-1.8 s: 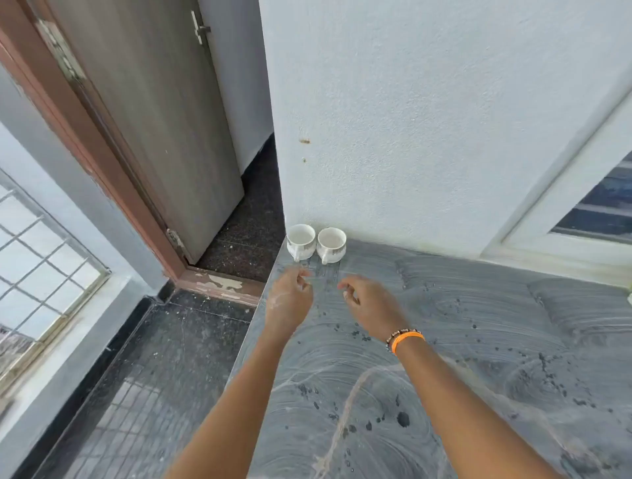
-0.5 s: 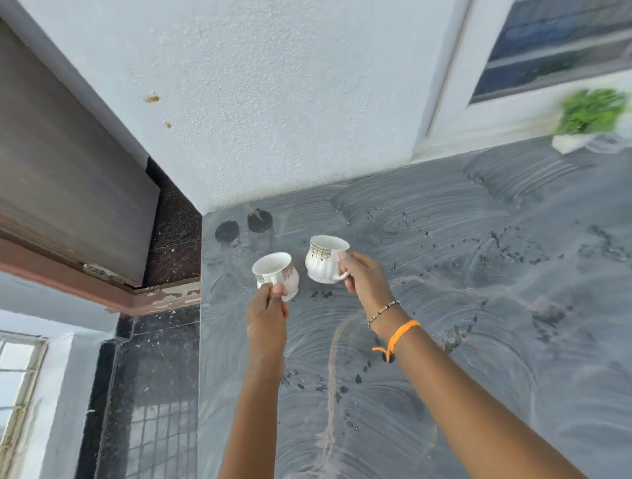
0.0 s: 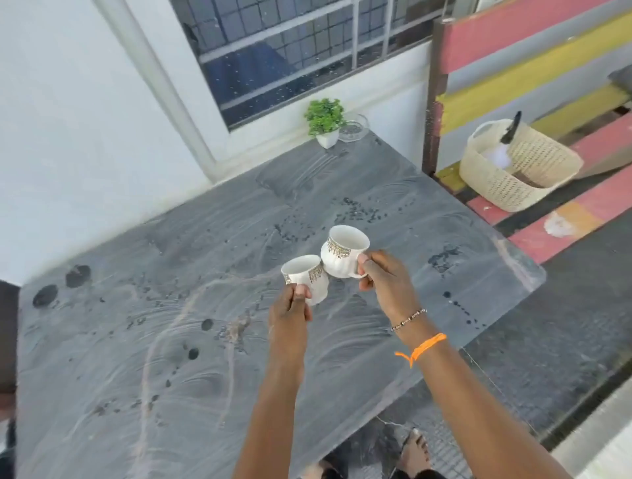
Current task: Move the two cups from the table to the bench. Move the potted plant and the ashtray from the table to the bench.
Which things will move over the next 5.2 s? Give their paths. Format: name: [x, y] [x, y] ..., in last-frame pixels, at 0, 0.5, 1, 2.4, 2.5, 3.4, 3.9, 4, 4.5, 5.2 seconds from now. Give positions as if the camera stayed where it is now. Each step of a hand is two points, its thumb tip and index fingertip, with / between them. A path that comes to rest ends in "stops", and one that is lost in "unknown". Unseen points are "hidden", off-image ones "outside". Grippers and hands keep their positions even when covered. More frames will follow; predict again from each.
white cup with gold pattern: [305, 278] [539, 228] [579, 211] [535, 230] stops
white cup with gold pattern: [345, 251] [584, 224] [611, 217] [561, 216] stops
small green plant in white pot: [325, 121] [325, 121] [325, 121] [325, 121] [325, 121] [325, 121] [316, 121] [319, 119] [323, 126] [477, 144]
clear glass ashtray: [352, 127] [352, 127] [352, 127] [352, 127] [352, 127] [352, 127] [348, 127] [349, 129] [352, 132] [516, 146]
left hand: [300, 286]/[312, 302] [524, 234]/[539, 250] [577, 203]/[586, 216] [556, 238]/[544, 239] [556, 232]/[547, 233] [362, 157]/[347, 158] [332, 142]/[305, 137] [336, 138]/[306, 137] [346, 134]/[309, 138] [491, 160]/[472, 165]
right hand: [360, 257]/[362, 274] [592, 235]/[590, 246] [613, 228]/[615, 235] [573, 231]/[569, 230] [568, 228]/[565, 227] [388, 147]/[377, 145] [355, 131]/[355, 135] [359, 127]/[360, 128] [362, 130]/[372, 126] [533, 141]/[532, 145]

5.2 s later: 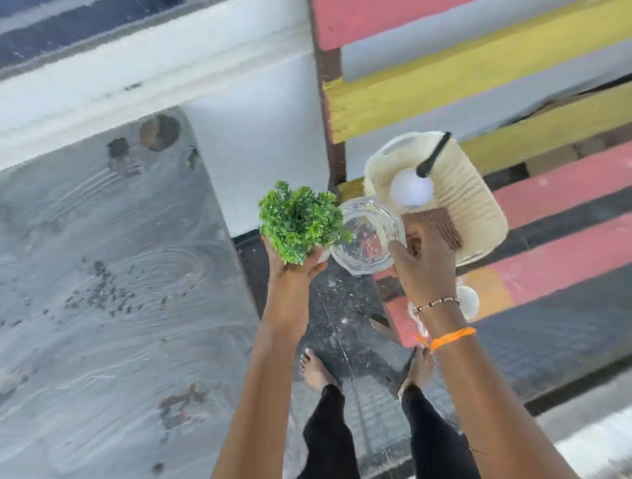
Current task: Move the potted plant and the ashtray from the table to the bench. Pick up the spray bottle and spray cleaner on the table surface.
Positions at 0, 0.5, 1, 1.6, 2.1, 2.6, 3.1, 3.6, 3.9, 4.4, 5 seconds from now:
small green plant in white pot: [301, 223] [541, 255] [526, 260] [515, 275] [516, 275] [504, 284] [504, 284] [504, 284] [504, 284] hidden hidden
clear glass ashtray: [366, 236] [575, 267] [533, 277] [528, 275] [527, 269] [527, 269] [527, 269] [527, 269] [527, 269] hidden hidden
white spray bottle with black trigger: [414, 184] [414, 184] [414, 184] [414, 184] [414, 184] [414, 184] [405, 186] [415, 275] outside outside outside
left hand: [316, 256]/[305, 243] [532, 281]/[513, 262] [509, 271]/[504, 255] [498, 292]/[486, 266] [512, 292]/[483, 267] [435, 255]/[444, 246] [424, 259]/[427, 249] [352, 331]/[363, 316] outside outside outside
right hand: [386, 240]/[394, 239] [588, 283]/[593, 283] [543, 290]/[549, 289] [544, 290]/[555, 289] [541, 267]/[544, 267] [444, 202]/[436, 199] [414, 181]/[416, 168] [422, 229]/[413, 232] outside outside outside

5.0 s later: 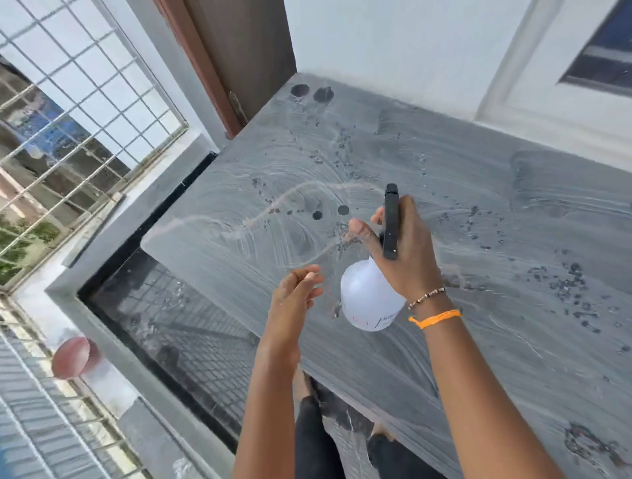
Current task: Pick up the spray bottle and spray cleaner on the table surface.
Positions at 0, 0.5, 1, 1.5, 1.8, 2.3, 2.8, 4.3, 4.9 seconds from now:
white spray bottle with black trigger: [374, 284] [324, 214] [357, 222] [388, 254] [426, 277] [541, 337] [407, 361] outside outside
left hand: [314, 272]/[326, 267] [261, 169]/[268, 166] [311, 163]/[315, 159] [368, 190]/[376, 189] [405, 210]/[413, 210] [464, 269]/[476, 270] [345, 257]/[353, 257] [419, 447]/[431, 366] outside
right hand: [347, 222]/[380, 217] [326, 118]/[318, 136] [386, 157]/[379, 155] [431, 178]/[420, 179] [483, 199]/[477, 208] outside [436, 268]/[433, 274] [548, 474]/outside outside

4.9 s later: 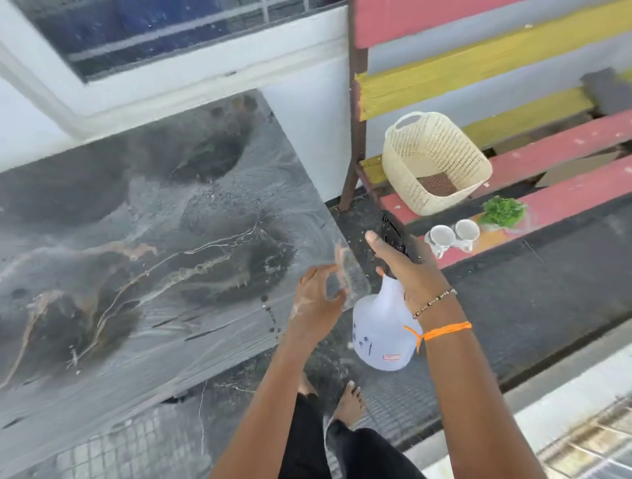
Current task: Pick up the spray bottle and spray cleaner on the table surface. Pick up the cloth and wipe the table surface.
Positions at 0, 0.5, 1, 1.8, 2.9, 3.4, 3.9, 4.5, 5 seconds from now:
white spray bottle with black trigger: [385, 321] [459, 201] [432, 143] [415, 150] [415, 150] hidden hidden hidden hidden
red checkered cloth: [436, 185] [436, 185] [436, 185] [424, 202] [356, 204] [228, 353] [78, 367] outside outside
left hand: [344, 286]/[341, 264] [422, 186]/[424, 183] [429, 138]/[432, 137] [426, 145]/[426, 149] [358, 192]/[364, 183] [181, 369]/[208, 346] [42, 418]/[58, 403] outside outside
right hand: [366, 234]/[369, 241] [450, 151]/[462, 167] [444, 136]/[439, 125] [439, 173]/[435, 167] [371, 167]/[366, 176] [213, 320]/[201, 336] [47, 360]/[33, 355] outside outside

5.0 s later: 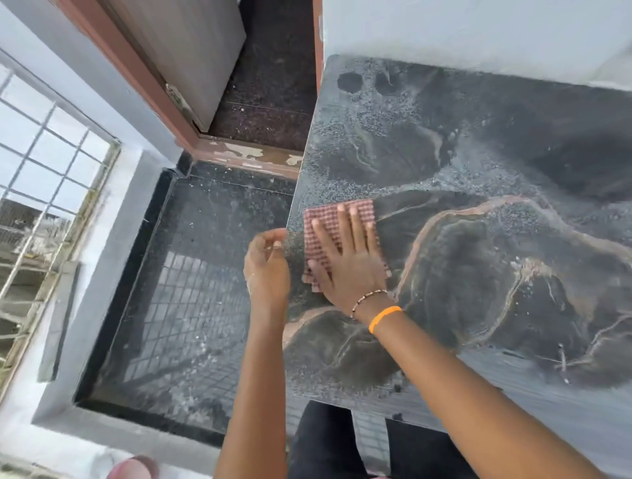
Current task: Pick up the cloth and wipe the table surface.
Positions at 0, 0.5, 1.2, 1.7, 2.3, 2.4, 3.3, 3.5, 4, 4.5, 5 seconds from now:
red checkered cloth: [342, 242] [438, 169] [399, 111] [346, 126] [468, 82] [501, 89] [441, 170] [577, 189] [396, 204] [601, 271] [470, 245]
left hand: [276, 245]/[287, 233] [310, 240]/[303, 213] [330, 208]/[311, 176] [346, 206]/[313, 172] [401, 205]/[362, 160] [400, 206]/[362, 160] [414, 271]/[385, 211] [414, 271]/[401, 214] [343, 252]/[361, 205] [430, 305]/[419, 239] [427, 306]/[414, 239]
right hand: [314, 258]/[320, 220] [413, 177]/[433, 147] [377, 122]/[379, 95] [315, 144]/[319, 112] [444, 96]/[451, 69] [476, 101]/[484, 75] [418, 194]/[417, 159] [543, 196]/[553, 172] [356, 223]/[369, 189] [559, 274]/[579, 246] [425, 248]/[440, 216]

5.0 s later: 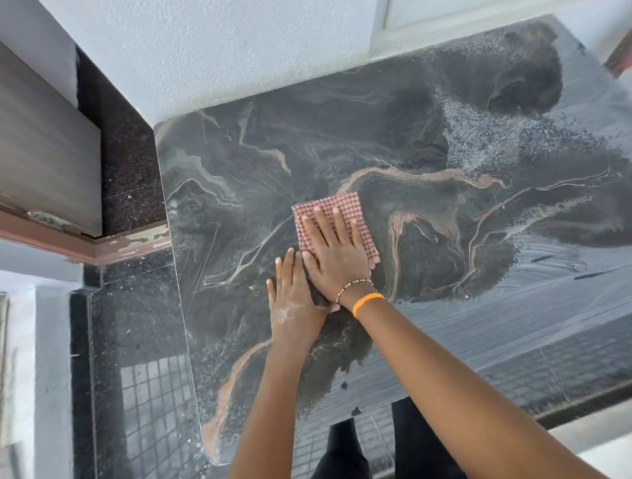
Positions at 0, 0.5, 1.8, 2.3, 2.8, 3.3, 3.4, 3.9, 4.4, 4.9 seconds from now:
red checkered cloth: [335, 231] [526, 164] [416, 121] [467, 98] [402, 72] [534, 64] [497, 76] [477, 63] [589, 54] [500, 59]
left hand: [334, 298]/[294, 248] [443, 235]/[397, 191] [462, 182]/[402, 151] [450, 166]/[388, 139] [456, 161]/[397, 130] [509, 140]/[426, 125] [493, 154]/[425, 126] [518, 158]/[475, 112] [528, 161]/[484, 112] [526, 164]/[481, 117]
right hand: [305, 252]/[308, 217] [497, 176]/[501, 150] [403, 146]/[389, 118] [440, 112]/[444, 81] [392, 88]/[377, 67] [504, 74]/[511, 48] [471, 88]/[477, 59] [469, 81]/[453, 62] [564, 58]/[570, 38] [486, 81]/[475, 58]

